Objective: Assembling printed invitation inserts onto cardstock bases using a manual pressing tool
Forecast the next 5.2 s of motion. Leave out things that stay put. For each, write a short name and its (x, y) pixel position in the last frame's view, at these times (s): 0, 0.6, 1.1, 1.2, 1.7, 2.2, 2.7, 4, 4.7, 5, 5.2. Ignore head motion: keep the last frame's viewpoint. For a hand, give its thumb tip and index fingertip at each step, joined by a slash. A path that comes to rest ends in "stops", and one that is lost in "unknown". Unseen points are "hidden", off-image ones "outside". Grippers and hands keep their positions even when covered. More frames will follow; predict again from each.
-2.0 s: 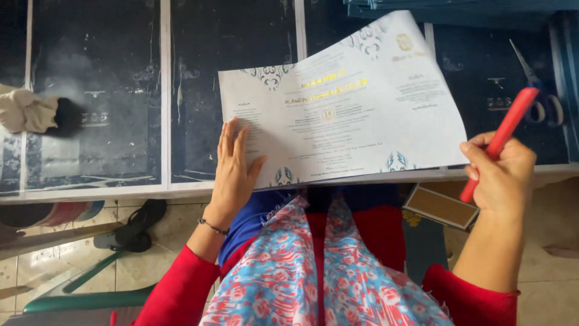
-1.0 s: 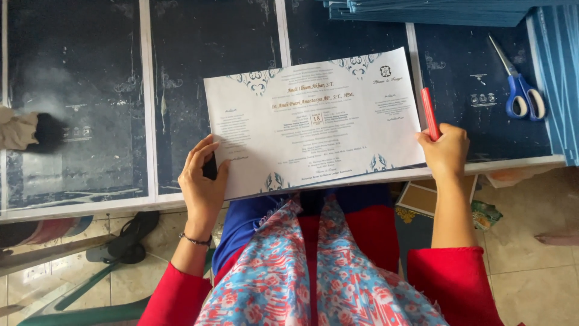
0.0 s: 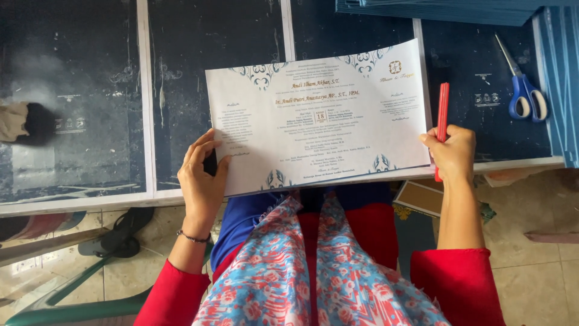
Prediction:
red stick-shaped pressing tool: (441, 132) (485, 145) (426, 167) (411, 160) (378, 127) (374, 122) (396, 213) (383, 166) (319, 168) (346, 107) (296, 169)
left hand: (226, 159)/(220, 145) (226, 159)/(220, 136) (374, 156)/(364, 105) (375, 166)/(366, 112) (362, 153)/(346, 101) (356, 151)/(335, 98) (368, 158)/(370, 115) (338, 182)/(333, 129) (236, 167)/(219, 145) (229, 157)/(219, 146) (225, 147)/(217, 151)
right hand: (423, 136)/(428, 136) (468, 132)/(464, 134) (423, 140)/(430, 119) (404, 132)/(409, 111) (370, 103)/(369, 88) (368, 96)/(365, 79) (385, 192)/(385, 174) (376, 143)/(376, 123) (314, 146)/(305, 121) (334, 88)/(334, 68) (292, 146)/(283, 124)

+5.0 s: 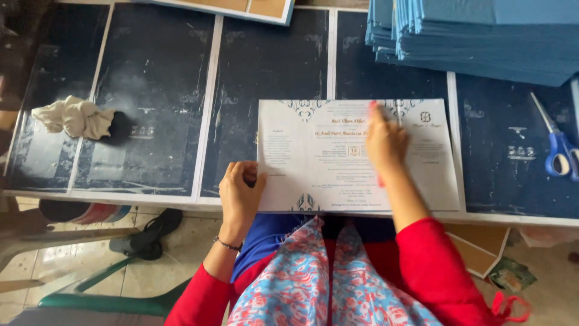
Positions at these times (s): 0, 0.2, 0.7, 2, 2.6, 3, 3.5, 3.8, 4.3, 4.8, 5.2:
white printed invitation sheet: (356, 156) (356, 157) (354, 158) (377, 154) (379, 152) (378, 151) (378, 150) (378, 149) (379, 155) stops
red stick-shaped pressing tool: (376, 145) (323, 196) (375, 221) (337, 152) (338, 132) (332, 235) (330, 228) (331, 208) (459, 142) (448, 173) (372, 226)
left hand: (264, 177)/(257, 165) (262, 168)/(254, 169) (286, 158)/(283, 161) (285, 159)/(280, 161) (286, 159)/(280, 161) (284, 160)/(280, 161) stops
right hand: (367, 126)/(368, 109) (322, 174)/(316, 153) (374, 195)/(378, 177) (331, 128)/(332, 120) (330, 113)/(331, 103) (330, 208)/(332, 189) (330, 203)/(330, 184) (328, 181)/(328, 161) (456, 121)/(459, 109) (438, 154)/(442, 134) (366, 206)/(363, 181)

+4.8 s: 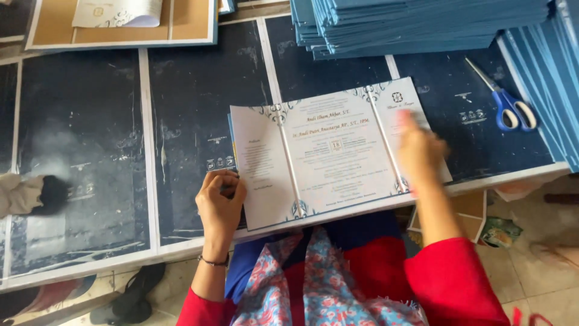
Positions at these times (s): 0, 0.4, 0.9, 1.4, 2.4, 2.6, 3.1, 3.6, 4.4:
red stick-shaped pressing tool: (410, 154) (349, 227) (484, 202) (432, 97) (446, 199) (421, 141) (429, 192) (376, 146) (346, 204)
left hand: (240, 183)/(237, 184) (237, 183)/(235, 184) (230, 190)/(223, 184) (217, 200)/(210, 188) (228, 203)/(220, 182) (229, 204)/(221, 183) (221, 202)/(219, 187) stops
right hand: (396, 137)/(394, 117) (338, 208)/(328, 183) (463, 186)/(459, 169) (413, 89)/(403, 82) (415, 196)/(403, 182) (395, 139)/(381, 134) (397, 190)/(384, 179) (347, 146)/(342, 134) (322, 205)/(302, 202)

